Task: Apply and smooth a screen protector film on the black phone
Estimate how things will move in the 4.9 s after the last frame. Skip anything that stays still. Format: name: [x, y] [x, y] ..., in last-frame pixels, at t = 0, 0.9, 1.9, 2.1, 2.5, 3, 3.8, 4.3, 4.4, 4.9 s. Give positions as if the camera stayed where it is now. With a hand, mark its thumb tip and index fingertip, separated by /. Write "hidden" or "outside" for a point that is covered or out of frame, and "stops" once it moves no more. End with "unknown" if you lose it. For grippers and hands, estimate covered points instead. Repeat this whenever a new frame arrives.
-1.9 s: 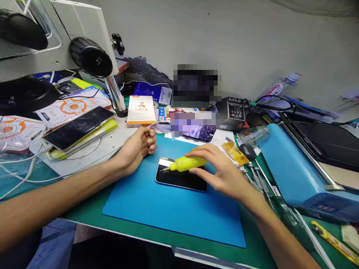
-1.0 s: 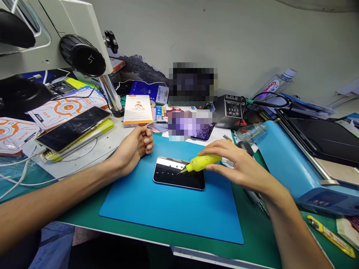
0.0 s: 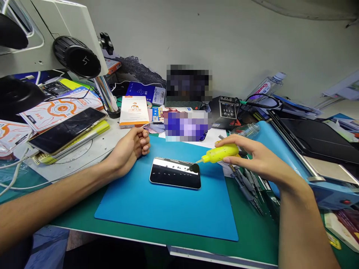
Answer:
yellow squeeze bottle with needle tip: [220, 153] [222, 132] [219, 131] stops
small white cleaning wipe: [228, 171] [228, 171] [225, 158] [215, 172] [213, 179] [189, 182] [188, 163] [179, 164] [176, 177] [174, 181]
left hand: [147, 131]/[144, 137] [147, 131]/[144, 137] [172, 190]/[180, 153] stops
right hand: [222, 157]/[216, 148] [217, 134]/[224, 128] [223, 160]/[222, 162] [219, 177]/[218, 175] [221, 176]/[219, 175] [193, 210]/[186, 184] [183, 189]/[181, 165] [177, 191]/[174, 167] [179, 206]/[174, 177] [177, 207]/[171, 179]

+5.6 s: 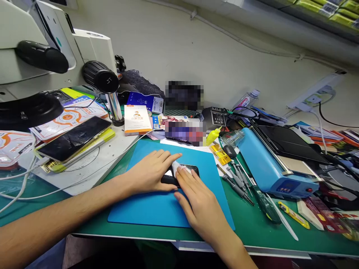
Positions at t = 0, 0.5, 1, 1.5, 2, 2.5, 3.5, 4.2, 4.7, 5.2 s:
small white cleaning wipe: [178, 169] [165, 180] [158, 163] [156, 174] [168, 164] [171, 175] [181, 180] [186, 177] [188, 168] [192, 168]
left hand: [177, 187]/[181, 155] [158, 144]/[167, 139] [145, 136]/[149, 138] [146, 137]/[150, 139] stops
right hand: [176, 193]/[172, 172] [170, 203]/[163, 180] [166, 192]/[157, 171] [162, 207]/[154, 179] [174, 193]/[164, 173] [180, 202]/[169, 183] [186, 189]/[178, 185] [191, 182]/[184, 185] [195, 178]/[188, 179] [200, 179]/[193, 181]

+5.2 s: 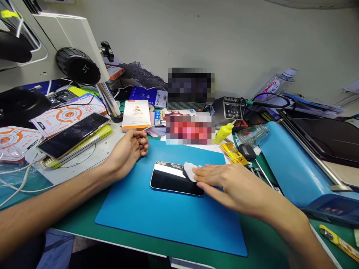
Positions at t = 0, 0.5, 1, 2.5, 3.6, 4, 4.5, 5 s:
small white cleaning wipe: [191, 172] [194, 173] [197, 173] [160, 187] [219, 173] stops
left hand: [143, 135]/[145, 136] [143, 135]/[145, 136] [143, 135]/[145, 135] [143, 134]/[147, 137] [154, 153]/[154, 156] [156, 157]/[156, 158] [153, 162]/[158, 163] [153, 161]/[159, 164]

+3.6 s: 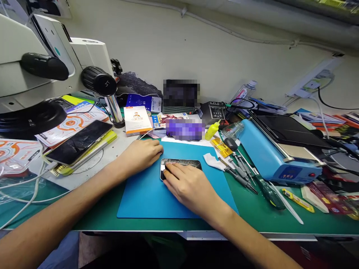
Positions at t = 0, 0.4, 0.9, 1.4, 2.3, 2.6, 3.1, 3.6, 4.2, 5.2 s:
left hand: [160, 152]/[158, 154] [162, 155]/[161, 156] [160, 159]/[163, 160] [160, 158]/[164, 161] [160, 158]/[164, 161] [160, 158]/[165, 161] [160, 158]/[164, 160] [160, 158]/[164, 160] [158, 158]/[164, 160] [159, 174]/[161, 161]

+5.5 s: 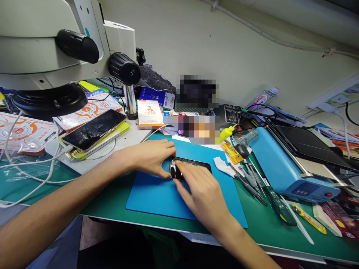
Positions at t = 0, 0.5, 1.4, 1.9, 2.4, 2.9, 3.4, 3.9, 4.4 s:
clear glass screen protector: [191, 165] [187, 168] stops
right hand: [177, 178]/[175, 163] [175, 178]/[178, 156] [175, 176]/[178, 157] [175, 175]/[177, 158] [176, 175]/[177, 158] [176, 174]/[178, 158] [177, 174]/[178, 158] [178, 174]/[178, 154] [179, 173]/[180, 151]

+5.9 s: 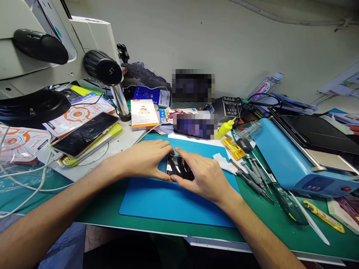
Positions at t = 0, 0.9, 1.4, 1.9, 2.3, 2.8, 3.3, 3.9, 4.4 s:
clear glass screen protector: [185, 167] [188, 163] [189, 160] [193, 152] [194, 153] [193, 158] [193, 166] [191, 169] [190, 170]
left hand: [171, 178]/[170, 156] [174, 180]/[174, 155] [177, 173]/[180, 153] [176, 160]/[179, 140] [177, 159]/[181, 138] [176, 167]/[179, 146] [173, 175]/[177, 153] [171, 178]/[175, 156] [170, 179]/[174, 157]
right hand: [173, 175]/[176, 149] [175, 175]/[179, 146] [177, 178]/[181, 141] [194, 166]/[200, 129] [212, 166]/[219, 132] [216, 169]/[217, 142] [211, 175]/[210, 150] [209, 178]/[208, 151] [208, 178]/[206, 152]

